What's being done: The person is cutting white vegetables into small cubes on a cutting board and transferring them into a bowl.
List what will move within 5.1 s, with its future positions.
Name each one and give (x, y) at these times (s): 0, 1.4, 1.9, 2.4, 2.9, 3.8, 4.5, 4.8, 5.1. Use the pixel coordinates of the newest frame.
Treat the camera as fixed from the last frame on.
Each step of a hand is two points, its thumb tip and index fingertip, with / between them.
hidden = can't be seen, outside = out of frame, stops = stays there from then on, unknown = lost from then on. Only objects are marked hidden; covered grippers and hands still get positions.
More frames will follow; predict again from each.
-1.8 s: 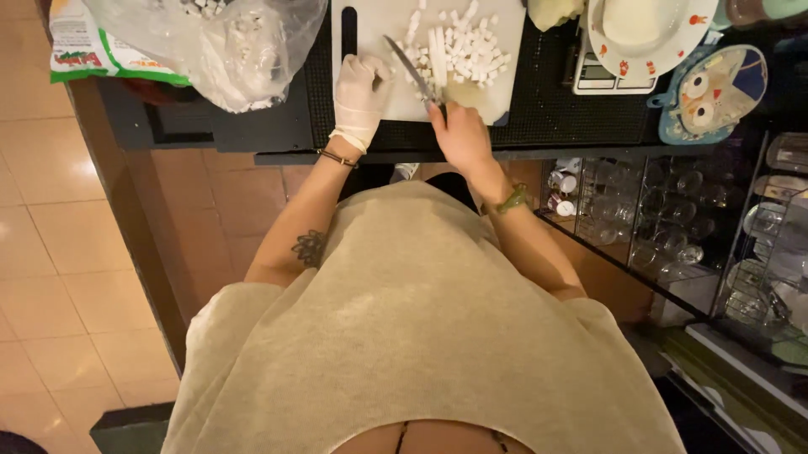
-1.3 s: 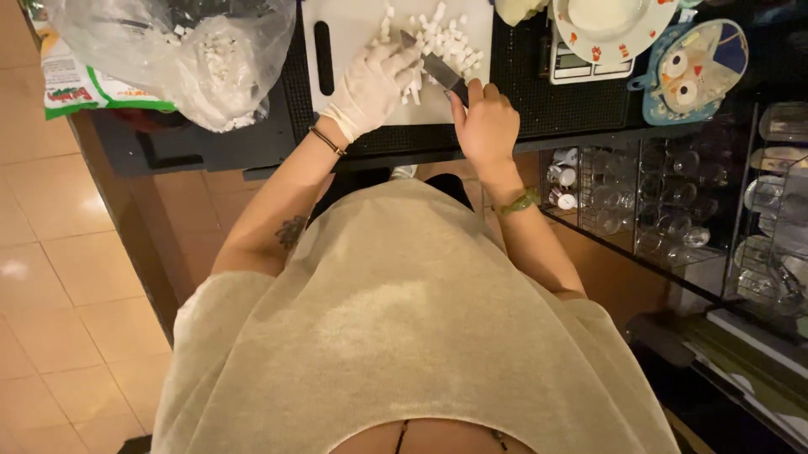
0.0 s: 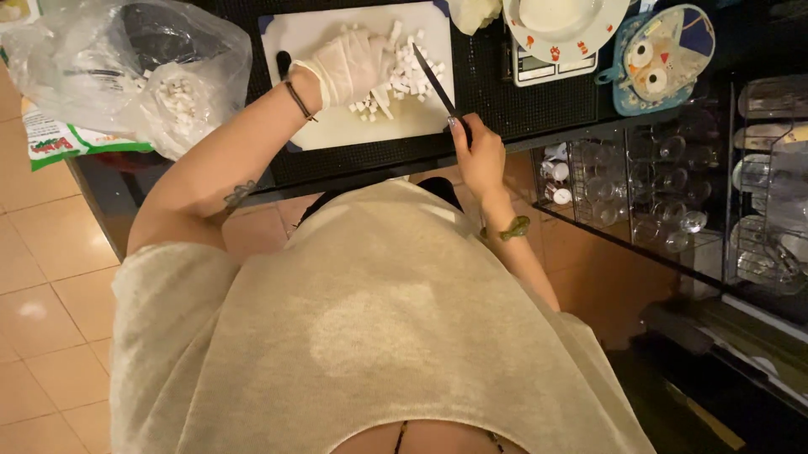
kitchen knife: (442, 93) (361, 124) (360, 121) (357, 123) stops
thin white vegetable strip: (377, 93) (334, 117) stops
left hand: (376, 69)/(382, 53) (332, 122)/(323, 116) (333, 126)/(327, 115) (330, 125)/(320, 120) (331, 123)/(323, 122) (330, 127)/(320, 128) (335, 120)/(324, 121) (336, 125)/(321, 125) (332, 119)/(316, 115)
right hand: (454, 121)/(461, 123) (377, 151)/(388, 159) (375, 147)/(387, 155) stops

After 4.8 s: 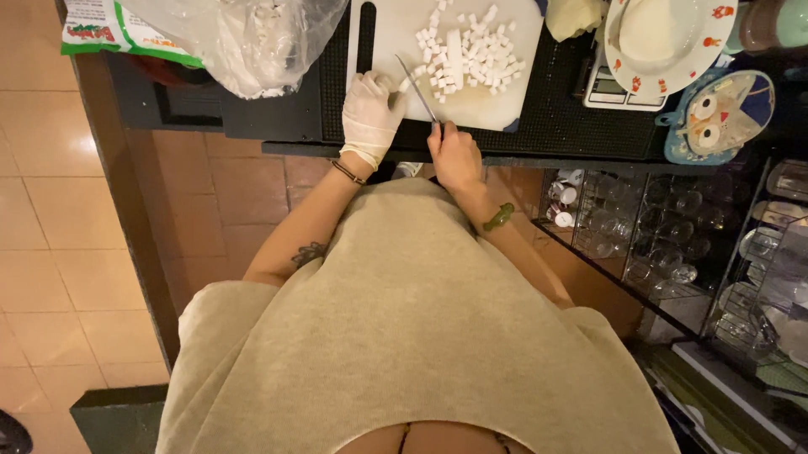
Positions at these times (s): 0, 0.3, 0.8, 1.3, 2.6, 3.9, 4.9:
kitchen knife: (422, 97) (419, 98) (422, 99) (428, 99) (423, 99) (514, 107) (436, 89)
thick white vegetable strip: (454, 55) (454, 55) (454, 55) (454, 55) (454, 55) (457, 55) (403, 82)
left hand: (403, 94)/(387, 90) (399, 88)/(385, 79) (400, 90)/(385, 86) (398, 90)/(391, 88) (406, 84)/(395, 83) (437, 38)/(456, 11) (390, 96)/(384, 81)
right hand: (434, 127)/(444, 137) (431, 126)/(442, 138) (437, 127)/(445, 137) (443, 126)/(456, 137) (438, 123)/(446, 132) (519, 140)/(531, 142) (447, 121)/(452, 137)

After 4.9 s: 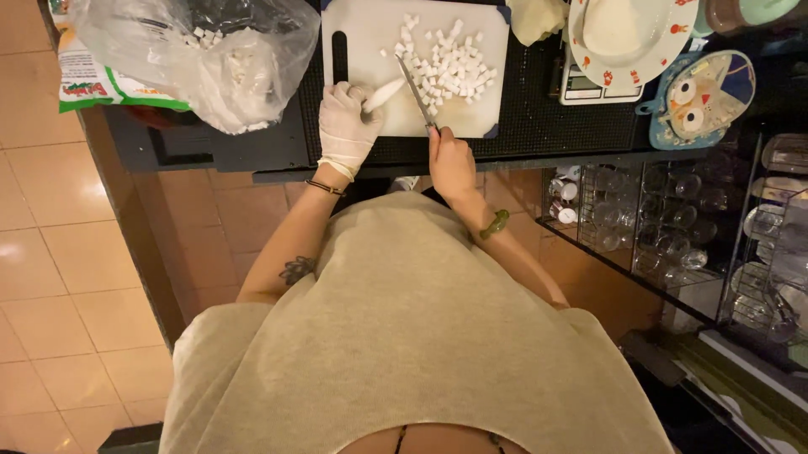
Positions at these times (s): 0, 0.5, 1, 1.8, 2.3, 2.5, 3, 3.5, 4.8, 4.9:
kitchen knife: (418, 98) (413, 101) (408, 102) (408, 111) (417, 107) (408, 111) (406, 110) (403, 110) (403, 109) (410, 106)
left hand: (373, 109)/(366, 96) (383, 106)/(379, 88) (387, 106)/(381, 91) (388, 106)/(383, 86) (390, 106)/(374, 102) (392, 105)/(376, 99) (384, 108)/(369, 108) stops
right hand: (432, 128)/(439, 143) (427, 130)/(439, 142) (421, 133)/(435, 145) (423, 137)/(430, 148) (428, 134)/(434, 145) (423, 137)/(431, 147) stops

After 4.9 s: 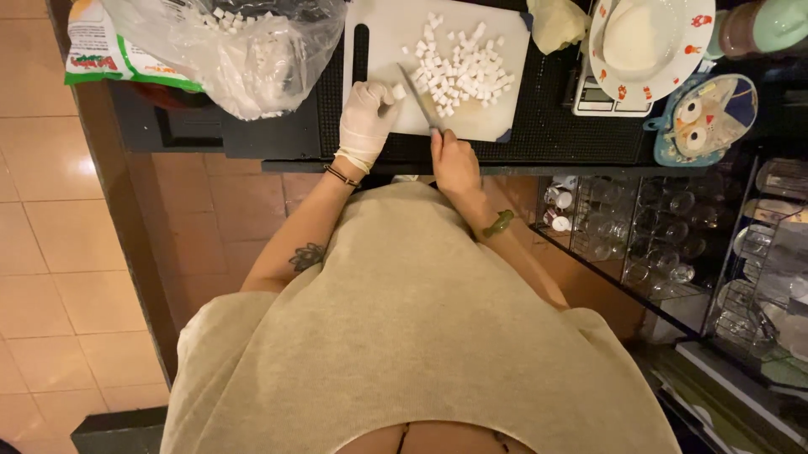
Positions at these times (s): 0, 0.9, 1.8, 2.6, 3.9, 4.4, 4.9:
kitchen knife: (425, 106) (418, 105) (414, 109) (420, 108) (623, 132) (677, 165) (526, 109)
large white vegetable chunk: (633, 38) (633, 38) (633, 38) (633, 38) (633, 38) (623, 58) outside
left hand: (398, 103)/(386, 101) (397, 99)/(389, 97) (400, 98)/(388, 100) (400, 98)/(391, 98) (623, 75)/(651, 11) (624, 57)/(634, 17) outside
right hand: (432, 133)/(442, 146) (429, 132)/(439, 144) (426, 136)/(435, 149) (434, 132)/(438, 143) (608, 162)/(582, 170) (659, 194)/(630, 195) (522, 148)/(530, 143)

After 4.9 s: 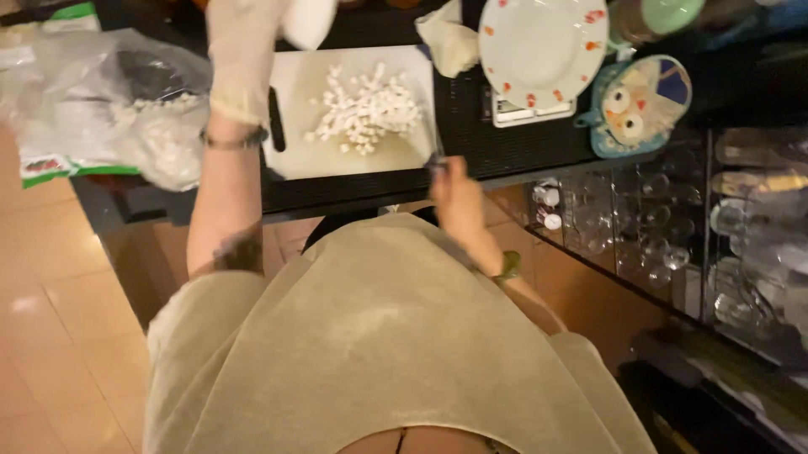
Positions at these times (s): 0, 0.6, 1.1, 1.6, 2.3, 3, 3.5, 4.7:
kitchen knife: (432, 136) (318, 153) (441, 115) (440, 128) (482, 128) (602, 100) (634, 51) (582, 42)
white cutting board: (347, 111) (347, 111) (347, 111) (330, 123) (343, 120) (485, 62) (502, 73) (512, 77)
large white vegetable chunk: (309, 19) (244, 141) (275, 137) (277, 145) (286, 162) (461, 114) (489, 122) (497, 120)
pile of white vegetable cubes: (366, 108) (366, 108) (366, 108) (366, 108) (376, 116) (538, 41) (529, 58) (554, 64)
left hand: outside (240, 148)/(239, 133) (273, 134)/(274, 126) (274, 140)/(273, 123) (287, 159)/(278, 137) (463, 114)/(453, 100) (494, 120)/(486, 106) (501, 116)/(496, 100)
right hand: (438, 173)/(446, 165) (344, 185)/(355, 177) (432, 147)/(433, 146) (434, 152)/(427, 144) (472, 155)/(459, 139) (627, 128)/(633, 119) (654, 79)/(661, 76) (599, 74)/(607, 74)

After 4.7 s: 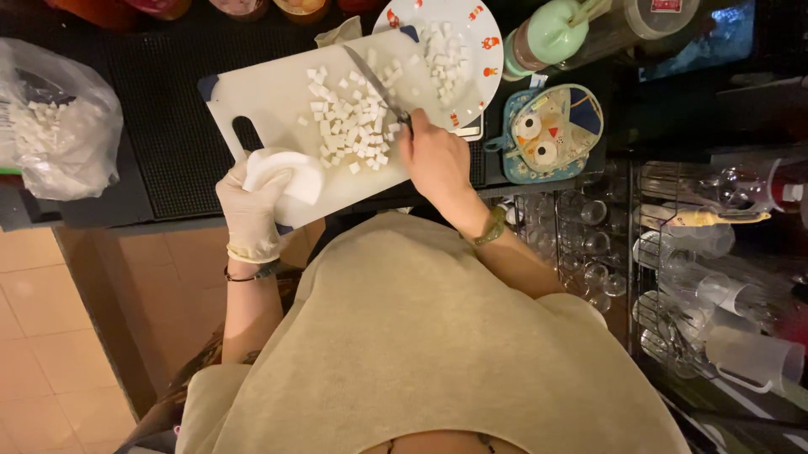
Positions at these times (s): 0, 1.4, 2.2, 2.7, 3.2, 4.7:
kitchen knife: (385, 95) (446, 131) (448, 103) (388, 102) (415, 127) (466, 96)
large white vegetable chunk: (288, 174) (289, 163) (291, 165) (299, 164) (296, 157) (282, 158)
left hand: (287, 171)/(282, 154) (286, 161)/(280, 149) (289, 161)/(283, 144) (299, 163)/(291, 143) (296, 155)/(289, 136) (273, 156)/(266, 142)
right hand: (406, 129)/(418, 128) (458, 162)/(468, 164) (457, 133)/(468, 130) (411, 131)/(422, 128) (443, 159)/(449, 162) (484, 126)/(489, 122)

